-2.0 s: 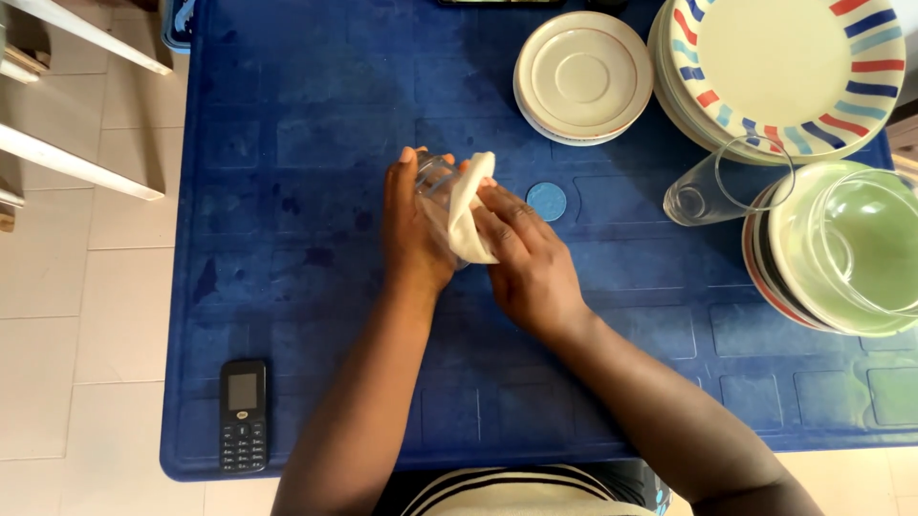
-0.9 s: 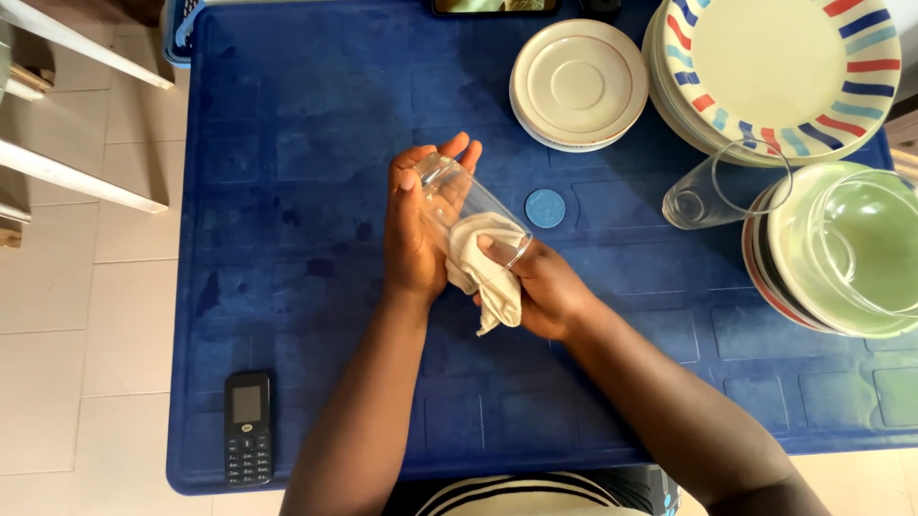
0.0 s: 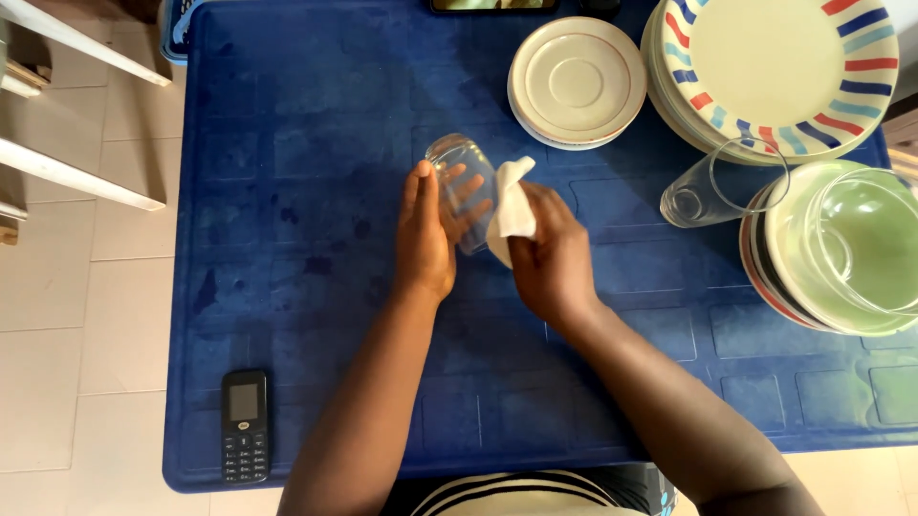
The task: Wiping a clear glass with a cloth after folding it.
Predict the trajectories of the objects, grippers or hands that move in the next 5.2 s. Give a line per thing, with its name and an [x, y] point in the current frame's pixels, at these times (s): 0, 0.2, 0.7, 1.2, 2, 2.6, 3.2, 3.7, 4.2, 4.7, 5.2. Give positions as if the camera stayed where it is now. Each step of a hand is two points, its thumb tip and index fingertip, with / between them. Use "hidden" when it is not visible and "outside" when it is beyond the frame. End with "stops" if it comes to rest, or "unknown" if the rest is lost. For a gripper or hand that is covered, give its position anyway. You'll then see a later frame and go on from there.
clear drinking glass: [466, 192] [453, 197] [470, 216] [491, 231] [505, 244] [466, 209] [467, 205] [486, 219] [475, 217] [435, 199] [480, 226]
cream cloth: [511, 209] [488, 218] [467, 213] [487, 205] [536, 209] [499, 216] [489, 214] [515, 214] [511, 210] [484, 231] [511, 239]
left hand: [420, 167]/[436, 161] [415, 167]/[437, 162] [433, 177]/[464, 162] [461, 181]/[507, 165] [508, 207]/[513, 175] [470, 175]/[459, 151] [482, 181]/[466, 144] [499, 202]/[486, 164] [503, 204]/[468, 158] [418, 169]/[410, 154] [482, 190]/[479, 153]
right hand: [517, 229]/[509, 184] [488, 250]/[488, 189] [481, 263]/[464, 198] [489, 245]/[481, 183] [530, 203]/[520, 205] [485, 225]/[486, 210] [474, 241]/[496, 183] [492, 228]/[520, 166] [486, 228]/[503, 181] [467, 243]/[480, 200] [519, 212]/[503, 194]

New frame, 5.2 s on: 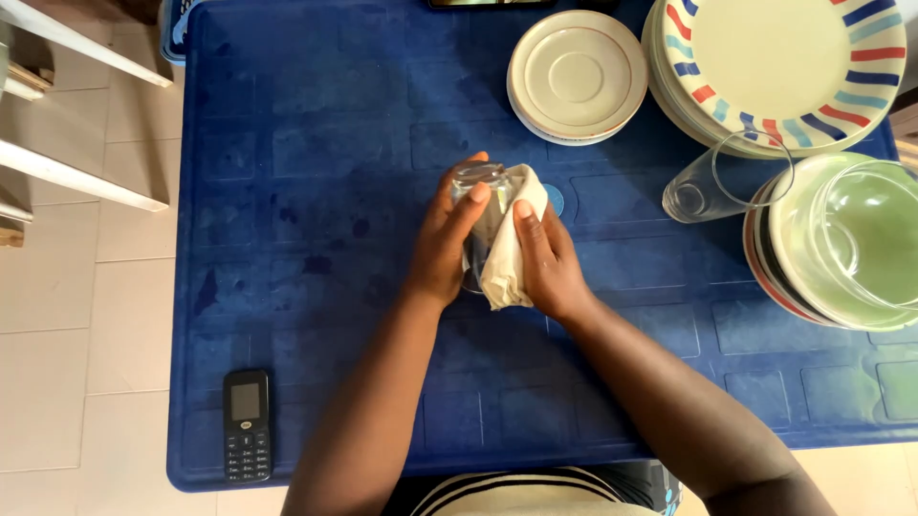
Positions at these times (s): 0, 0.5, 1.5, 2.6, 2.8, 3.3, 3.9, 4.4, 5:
clear drinking glass: [480, 225] [490, 215] [448, 195] [474, 205] [473, 212] [486, 177] [469, 189] [474, 185] [461, 175]
cream cloth: [512, 238] [521, 218] [474, 210] [493, 260] [496, 269] [512, 218] [518, 199] [512, 215] [497, 255]
left hand: [482, 188]/[479, 152] [510, 197]/[496, 165] [430, 155]/[441, 164] [442, 207]/[453, 143] [435, 218]/[452, 143] [440, 173]/[431, 138] [465, 173]/[444, 153] [459, 179]/[441, 141] [429, 177]/[434, 133]
right hand: [520, 211]/[504, 193] [502, 213]/[516, 186] [481, 237]/[478, 193] [499, 224]/[484, 230] [491, 230]/[479, 225] [510, 200]/[503, 207] [525, 203]/[520, 169] [512, 199]/[501, 201] [495, 222]/[486, 242]

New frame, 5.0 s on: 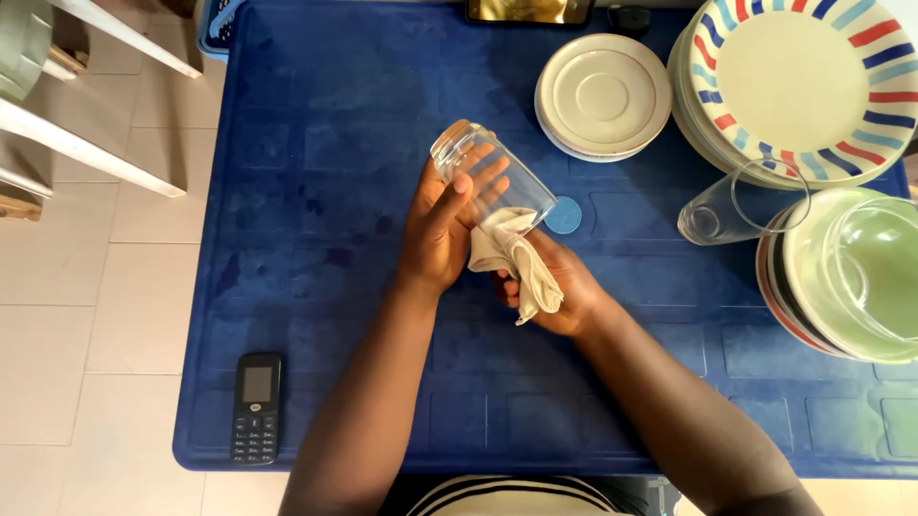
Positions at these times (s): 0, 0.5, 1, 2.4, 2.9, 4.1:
clear drinking glass: [492, 179] [497, 188] [498, 195] [478, 211] [498, 239] [483, 233]
cream cloth: [516, 261] [547, 225] [551, 214] [537, 211] [525, 200] [497, 199]
left hand: [463, 179]/[467, 138] [465, 173]/[471, 157] [482, 175]/[484, 160] [425, 157]/[470, 162] [476, 175]/[511, 174] [460, 172]/[479, 169]
right hand: [518, 229]/[506, 248] [543, 213]/[542, 218] [552, 217]/[557, 202] [531, 214]/[534, 198] [510, 236]/[513, 191] [487, 263]/[494, 202]

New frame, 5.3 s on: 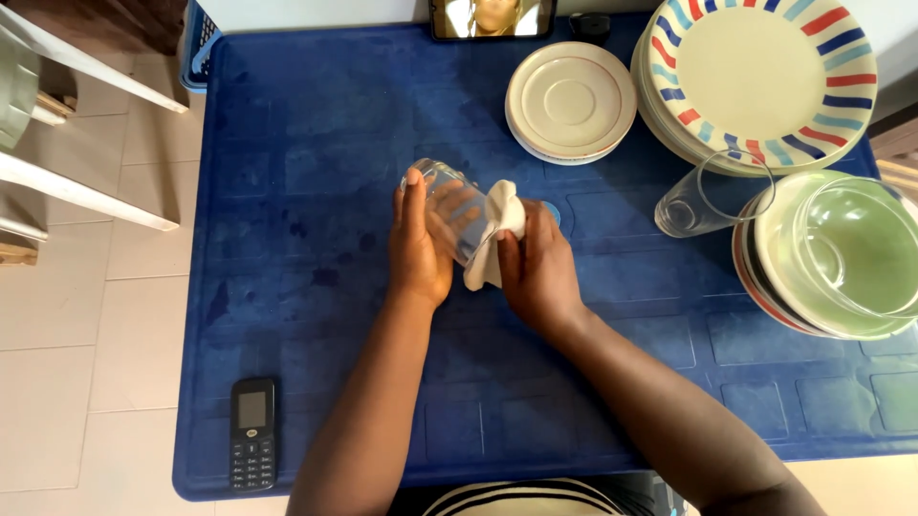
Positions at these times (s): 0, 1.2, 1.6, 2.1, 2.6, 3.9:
clear drinking glass: [449, 212] [439, 188] [456, 195] [476, 198] [490, 198] [509, 194]
cream cloth: [496, 229] [471, 261] [474, 269] [511, 259] [517, 245] [529, 193]
left hand: [407, 174]/[426, 181] [390, 172]/[411, 166] [431, 184]/[427, 178] [474, 196]/[427, 171] [480, 197]/[441, 173] [491, 198]/[507, 187]
right hand: [499, 229]/[507, 207] [463, 259]/[481, 227] [463, 253]/[481, 238] [532, 205]/[524, 224] [534, 195]/[531, 212] [498, 228]/[530, 167]

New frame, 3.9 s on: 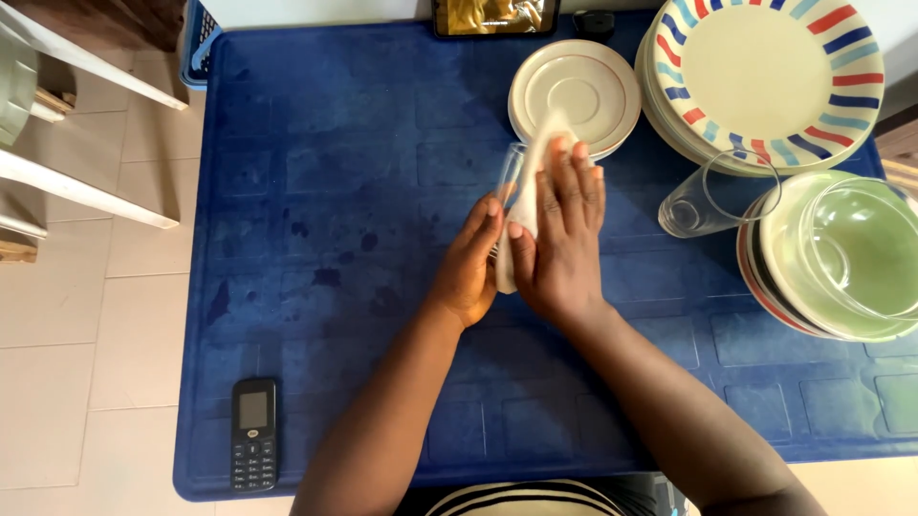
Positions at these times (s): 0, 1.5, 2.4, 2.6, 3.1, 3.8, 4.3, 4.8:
clear drinking glass: [512, 193] [521, 188] [479, 183] [474, 180] [501, 191] [515, 199] [487, 185] [468, 179]
cream cloth: [532, 193] [546, 224] [517, 226] [512, 231] [532, 232] [547, 216] [517, 221] [507, 233]
left hand: [494, 198]/[510, 187] [511, 216]/[510, 172] [485, 207]/[489, 180] [479, 202]/[485, 176] [500, 210]/[516, 188] [516, 222]/[527, 197] [490, 208]/[496, 197] [466, 197]/[477, 183]
right hand: [501, 228]/[534, 167] [555, 209]/[562, 158] [490, 233]/[527, 178] [494, 233]/[523, 186] [519, 227]/[541, 175] [529, 221]/[556, 164] [495, 238]/[532, 177] [489, 234]/[515, 181]

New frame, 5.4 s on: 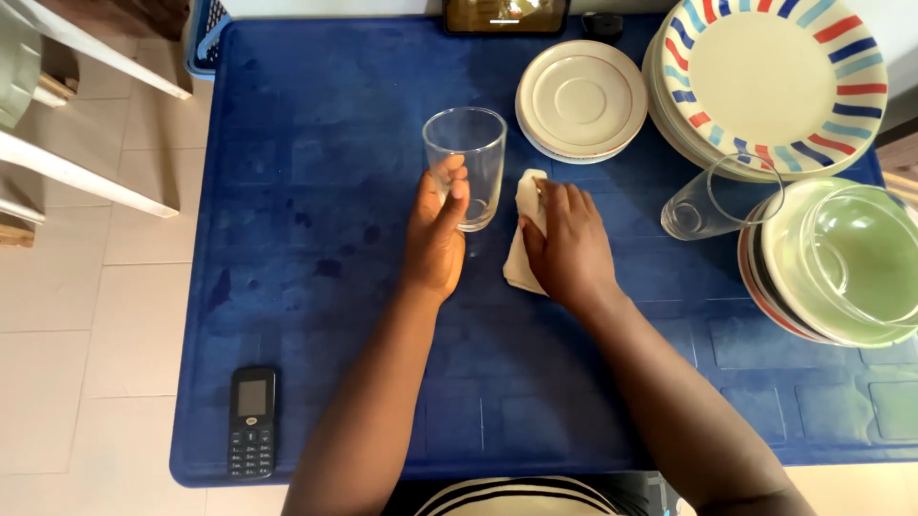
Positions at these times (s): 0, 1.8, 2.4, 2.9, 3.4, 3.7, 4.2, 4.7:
clear drinking glass: [466, 169] [393, 218] [284, 114] [276, 57] [291, 46] [299, 43] [307, 45] [282, 44]
cream cloth: [528, 235] [521, 203] stops
left hand: [466, 185]/[458, 157] [585, 398]/[588, 375] [542, 409]/[546, 389] [511, 399]/[517, 384] [552, 383]/[569, 362] [475, 260]/[496, 248] [352, 179]/[379, 187] [372, 183]/[396, 193]
right hand: [520, 222]/[537, 185] [453, 253]/[475, 183] [334, 160]/[350, 95] [305, 99]/[318, 43] [308, 96]/[328, 34] [309, 92]/[332, 27] [312, 96]/[336, 24] [381, 135]/[398, 54]

